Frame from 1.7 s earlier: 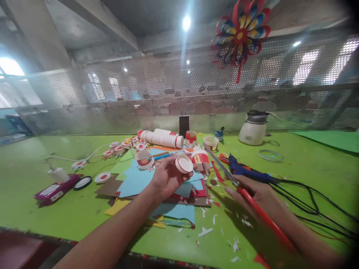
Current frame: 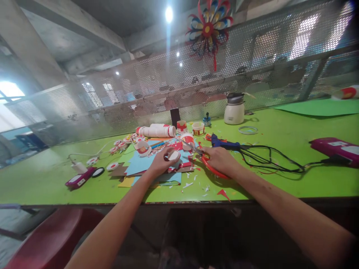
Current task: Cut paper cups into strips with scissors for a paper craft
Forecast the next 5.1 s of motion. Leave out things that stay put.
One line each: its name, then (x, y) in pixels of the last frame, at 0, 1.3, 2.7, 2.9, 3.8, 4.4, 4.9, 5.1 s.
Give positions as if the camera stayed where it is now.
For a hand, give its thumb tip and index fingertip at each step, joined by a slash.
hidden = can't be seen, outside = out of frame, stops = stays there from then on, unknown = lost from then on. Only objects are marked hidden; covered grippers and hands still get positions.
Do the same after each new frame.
red and yellow handled scissors: (204, 158) (240, 135) (221, 142) stops
round white paper cup base: (174, 156) (187, 169) (196, 170) stops
left hand: (178, 160)/(175, 149) (191, 175)/(194, 163) (201, 179)/(200, 162) (199, 179)/(200, 162) (160, 142)/(161, 143) (167, 144)/(169, 143) (170, 147)/(172, 146) (171, 150)/(173, 149)
right hand: (202, 156)/(201, 153) (236, 127)/(236, 123) (198, 138)/(198, 135) (199, 142)/(199, 138) (200, 140)/(201, 136) (194, 153)/(194, 148) (196, 155)/(195, 150) (198, 154)/(198, 149)

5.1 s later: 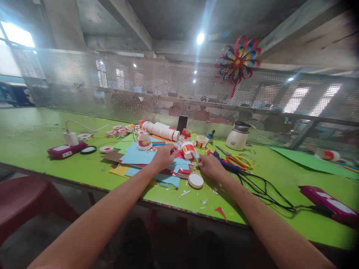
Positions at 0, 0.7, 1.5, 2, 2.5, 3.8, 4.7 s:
silver-white pen: hidden (212, 161) (201, 154) (218, 148) (210, 156) (177, 149) (177, 151)
left hand: (176, 152)/(177, 152) (196, 173)/(192, 171) (196, 165)/(196, 166) (196, 172)/(194, 168) (194, 155)/(193, 162) (181, 150)/(180, 147) (182, 151)/(180, 148)
right hand: (198, 165)/(199, 161) (217, 142)/(218, 150) (203, 145)/(202, 147) (212, 142)/(206, 149) (200, 153)/(194, 150) (194, 153)/(200, 139) (194, 157)/(198, 140)

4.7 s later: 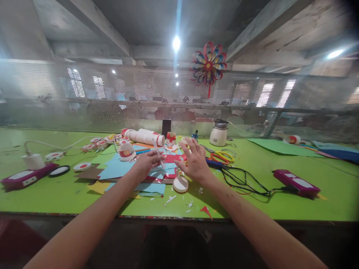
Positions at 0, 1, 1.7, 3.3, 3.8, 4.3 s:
silver-white pen: (160, 158) (165, 159) (170, 167) (194, 158) (196, 157) (195, 152)
left hand: (164, 157)/(163, 154) (168, 159)/(167, 157) (172, 163)/(173, 162) (182, 192)/(187, 179) stops
right hand: (177, 160)/(179, 143) (181, 157)/(180, 160) (172, 174)/(163, 158) (180, 155)/(180, 152) (180, 152)/(184, 163) (180, 155)/(184, 159)

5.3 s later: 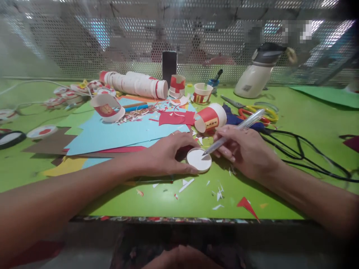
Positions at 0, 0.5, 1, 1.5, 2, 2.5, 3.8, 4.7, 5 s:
round white paper cup base: (199, 159) (197, 159) (200, 157) (151, 114) (152, 117) hidden (136, 120) stops
red and white bottomless paper cup: (210, 118) (210, 118) (210, 118) (210, 118) (210, 118) (210, 118) (202, 125) (194, 133) (194, 137)
silver-white pen: (234, 132) (260, 128) (257, 142) (237, 152) (223, 155) (242, 143) (265, 119) (253, 126) (258, 127)
left hand: (199, 173)/(202, 152) (200, 174)/(205, 152) (204, 169)/(208, 147) (155, 117)/(151, 104) (151, 118)/(147, 111) (145, 120)/(141, 115) (184, 121)/(192, 120) (177, 119)/(179, 121) (183, 127)/(179, 125)
right hand: (216, 129)/(218, 140) (224, 128)/(213, 132) (222, 128)/(213, 126) (211, 141)/(203, 135) (207, 148)/(198, 143) (221, 136)/(210, 135) (215, 121)/(215, 113) (209, 126)/(207, 120) (208, 129)/(207, 123)

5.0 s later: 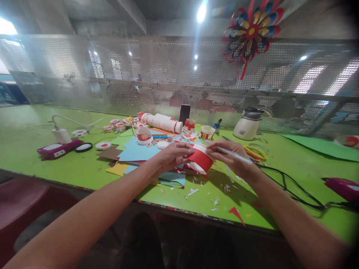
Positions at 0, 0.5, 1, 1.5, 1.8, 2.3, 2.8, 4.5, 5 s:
red and yellow handled scissors: (252, 152) (252, 152) (252, 152) (252, 152) (252, 152) (252, 152) (252, 152) hidden (219, 137)
red and white bottomless paper cup: (200, 159) (203, 158) (198, 157) (201, 155) (208, 154) (204, 151) (187, 137) (183, 135) (179, 127)
silver-white pen: (234, 155) (236, 152) (231, 152) (235, 148) (235, 140) (226, 144) (211, 166) (201, 166) (201, 166)
left hand: (195, 151)/(192, 150) (196, 156)/(193, 153) (196, 150)/(197, 148) (190, 142)/(193, 141) (193, 150)/(191, 157) (203, 153)/(203, 160) (179, 136)/(181, 136) (178, 136)/(174, 136) (174, 132)/(169, 129)
right hand: (209, 153)/(208, 150) (211, 150)/(210, 146) (207, 151)/(205, 147) (208, 148)/(208, 149) (213, 142)/(214, 144) (209, 139)/(207, 145) (206, 157)/(204, 153) unknown

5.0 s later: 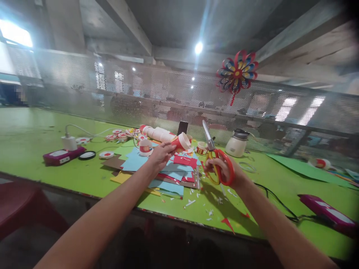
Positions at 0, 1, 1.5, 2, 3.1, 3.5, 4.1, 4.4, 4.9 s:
red and yellow handled scissors: (214, 155) (219, 160) (218, 160) (213, 161) (214, 177) (214, 176) stops
red and white bottomless paper cup: (181, 143) (201, 167) (202, 174) (198, 175) (174, 141) (177, 142) (179, 143) stops
left hand: (176, 147)/(171, 143) (194, 158)/(194, 154) (200, 168)/(193, 170) (199, 170)/(193, 172) (170, 137)/(173, 134) (174, 140)/(176, 136) (175, 141)/(177, 136) stops
right hand: (210, 160)/(208, 156) (205, 164)/(209, 154) (204, 166)/(206, 154) (203, 167)/(205, 155) (200, 176)/(197, 174) (200, 174)/(197, 177) (201, 172)/(199, 179) stops

